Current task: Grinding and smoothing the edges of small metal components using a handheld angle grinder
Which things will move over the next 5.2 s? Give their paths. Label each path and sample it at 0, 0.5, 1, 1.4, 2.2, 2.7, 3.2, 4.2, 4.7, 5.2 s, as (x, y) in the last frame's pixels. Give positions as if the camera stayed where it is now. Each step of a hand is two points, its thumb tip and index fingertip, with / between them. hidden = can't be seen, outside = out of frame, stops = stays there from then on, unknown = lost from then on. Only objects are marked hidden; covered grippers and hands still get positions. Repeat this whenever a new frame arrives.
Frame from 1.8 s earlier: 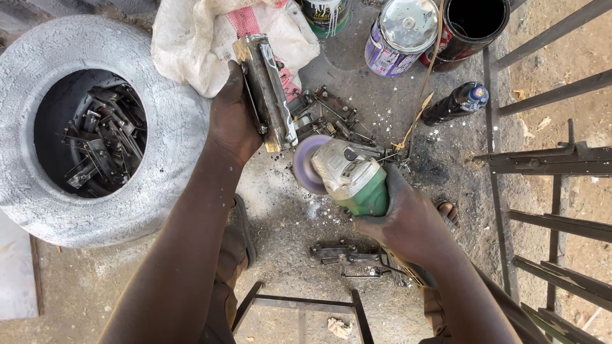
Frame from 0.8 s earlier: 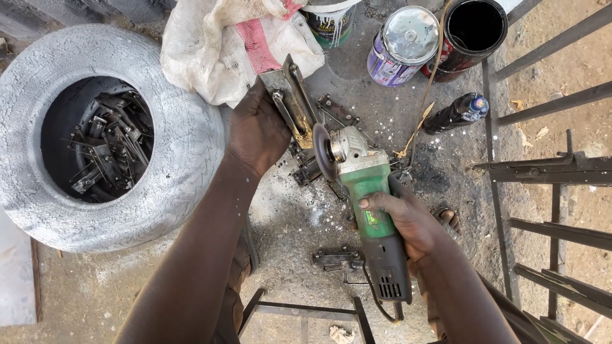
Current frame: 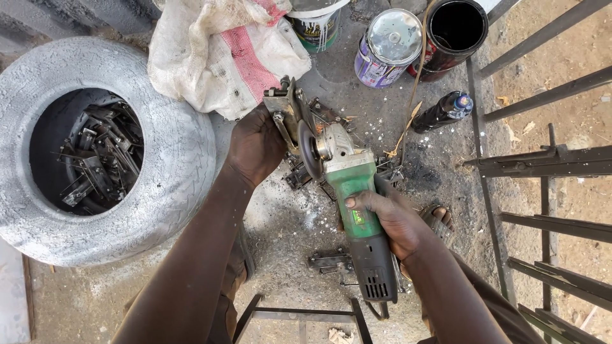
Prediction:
green angle grinder: (358, 205) (355, 208) (356, 209) (353, 205) (386, 174) (386, 164) (362, 179) (360, 188) (419, 186) (493, 204)
metal latch component: (287, 117) (288, 120) (289, 120) (298, 125) (299, 137) (318, 153) (290, 129) (99, 120) hidden hidden
metal latch component: (329, 260) (329, 260) (329, 260) (329, 260) (329, 260) (329, 260) (329, 260) (329, 260) (329, 260) (342, 268)
left hand: (277, 114)/(290, 103) (278, 118)/(289, 108) (276, 119)/(286, 110) (291, 121)/(297, 122) (289, 98)/(292, 117) (314, 117)/(319, 131) (270, 100)/(286, 106) (76, 136)/(80, 112) (288, 136)/(295, 141) (334, 266)/(333, 252)
right hand: (347, 210)/(347, 187) (342, 212)/(343, 185) (348, 212)/(345, 189) (343, 203)/(338, 191) (361, 186)/(380, 152) (368, 185)/(398, 150) (353, 202)/(371, 165) (340, 197)/(359, 162) (401, 187)/(417, 161) (475, 210)/(502, 181)

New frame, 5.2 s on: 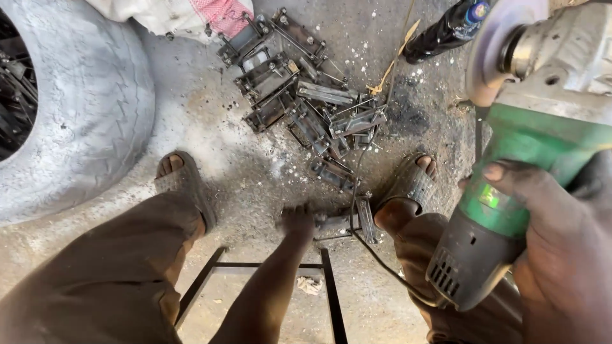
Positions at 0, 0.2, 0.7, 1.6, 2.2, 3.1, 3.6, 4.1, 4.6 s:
green angle grinder: (521, 162) (529, 148) (418, 146) (289, 144) (293, 148) (306, 138) (301, 130) (297, 134) (303, 134)
metal latch component: (314, 222) (299, 221) (207, 73) outside outside (46, 5) (117, 52) (134, 58) (163, 68)
left hand: (307, 218)/(307, 203) (300, 236)/(297, 219) (221, 54)/(219, 52) outside outside outside (185, 12)/(214, 30) (188, 21)/(212, 37) (201, 26)/(221, 41)
right hand: (493, 171)/(542, 126) (494, 155)/(557, 92) (370, 142)/(424, 88) (249, 176)/(276, 118) (248, 172)/(283, 109) (266, 151)/(298, 105) (263, 174)/(295, 103) (267, 173)/(298, 108) (277, 173)/(303, 103)

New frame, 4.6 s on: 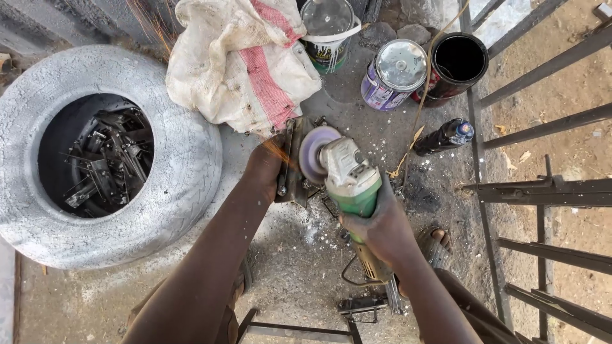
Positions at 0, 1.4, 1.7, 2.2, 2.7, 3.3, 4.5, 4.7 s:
green angle grinder: (359, 199) (364, 202) (362, 200) (357, 201) (354, 202) (358, 201) (371, 201) (384, 188)
metal latch component: (292, 161) (298, 161) (296, 161) (289, 148) (277, 136) (273, 132) (276, 139) (308, 167)
left hand: (292, 134)/(301, 142) (287, 138)/(295, 144) (281, 136)/(293, 140) (277, 131)/(285, 129) (255, 118)/(273, 127) (251, 115)/(268, 119) (256, 99)/(276, 122) (289, 121)/(304, 144)
right hand: (342, 223)/(358, 180) (344, 225)/(360, 181) (342, 222)/(360, 177) (340, 220)/(362, 181) (336, 225)/(363, 192) (336, 221)/(358, 184) (347, 212)/(369, 185) (361, 197)/(392, 167)

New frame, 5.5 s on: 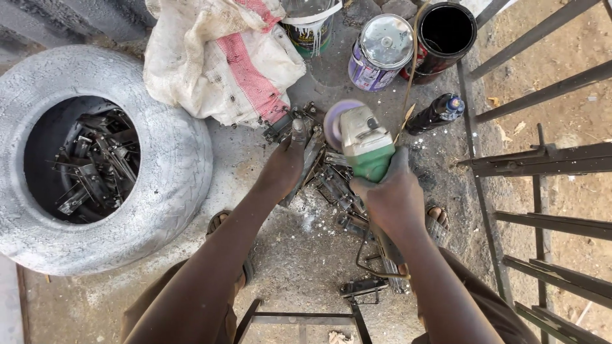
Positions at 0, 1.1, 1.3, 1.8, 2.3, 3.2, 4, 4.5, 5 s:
green angle grinder: (371, 162) (388, 171) (379, 164) (356, 176) (377, 165) (381, 163) (347, 187) (346, 196) (343, 196)
metal latch component: (304, 162) (281, 141) (294, 145) (293, 139) (308, 146) (301, 142) (290, 134) (263, 123) (256, 120)
left hand: (297, 126)/(296, 136) (280, 135)/(275, 131) (284, 128)/(285, 128) (289, 119)/(294, 150) (299, 130)/(286, 160) (290, 118)/(293, 137) (288, 108)/(286, 136) (263, 114)/(253, 131) (251, 110)/(250, 121)
right hand: (355, 183)/(384, 161) (364, 171)/(392, 157) (356, 175)/(386, 157) (335, 196)/(361, 170) (359, 187)/(389, 162) (359, 179)/(395, 158) (339, 207)/(359, 173) (330, 220)/(351, 187) (333, 225)/(348, 190)

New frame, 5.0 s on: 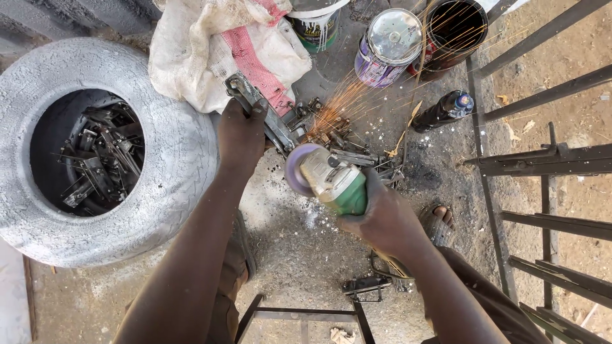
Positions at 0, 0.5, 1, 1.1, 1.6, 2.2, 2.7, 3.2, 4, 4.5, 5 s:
green angle grinder: (348, 193) (358, 182) (348, 191) (350, 189) (380, 177) (348, 195) (347, 197) (367, 185) (353, 204) (387, 185) (376, 183)
metal latch component: (261, 115) (270, 116) (262, 114) (264, 112) (275, 103) (260, 111) (263, 109) (272, 124) (277, 119) (266, 200) (283, 186)
left hand: (256, 104)/(255, 115) (267, 107)/(264, 113) (255, 104)/(256, 111) (258, 102)/(257, 110) (273, 94)/(276, 89) (263, 80)/(249, 89) (268, 81)/(254, 87) (249, 82)/(265, 90) (260, 81)/(267, 99) (268, 172)/(259, 181) (278, 243)/(274, 243)
right hand: (337, 222)/(353, 187) (348, 207)/(370, 178) (336, 219)/(354, 182) (338, 217)/(356, 182) (360, 193)/(390, 168) (330, 220)/(350, 183) (331, 226)/(348, 188) (343, 203)/(367, 172) (331, 216)/(345, 185) (360, 182)/(382, 169) (351, 186)/(372, 172)

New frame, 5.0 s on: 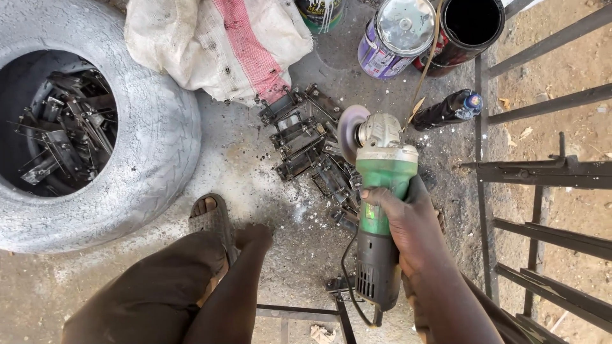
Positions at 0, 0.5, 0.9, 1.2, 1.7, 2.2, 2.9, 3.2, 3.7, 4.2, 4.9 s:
green angle grinder: (382, 191) (396, 189) (404, 184) (389, 180) (369, 173) (367, 178) (368, 180) (362, 190) (361, 197) (390, 172) (422, 171)
metal latch component: (273, 180) (292, 166) (283, 137) (289, 136) (302, 136) (300, 127) (293, 117) (285, 104) (283, 98) (316, 138) (306, 133)
left hand: (263, 237)/(259, 237) (280, 165)/(282, 179) (293, 134)/(288, 106) (283, 102)/(276, 101) (294, 109)/(280, 111) (273, 82)/(290, 91) (244, 79)/(275, 84) (246, 71)/(260, 71) (215, 63)/(279, 67) (266, 97)/(312, 106) (278, 119)/(304, 110)
right hand: (354, 193)/(377, 177) (368, 181)/(389, 166) (372, 176)/(399, 158) (358, 181)/(393, 155) (341, 190)/(379, 161) (346, 204)/(376, 164) (350, 207)/(376, 167) (345, 220)/(366, 178) (350, 233)/(363, 184) (366, 198)/(396, 162) (401, 171)/(425, 143)

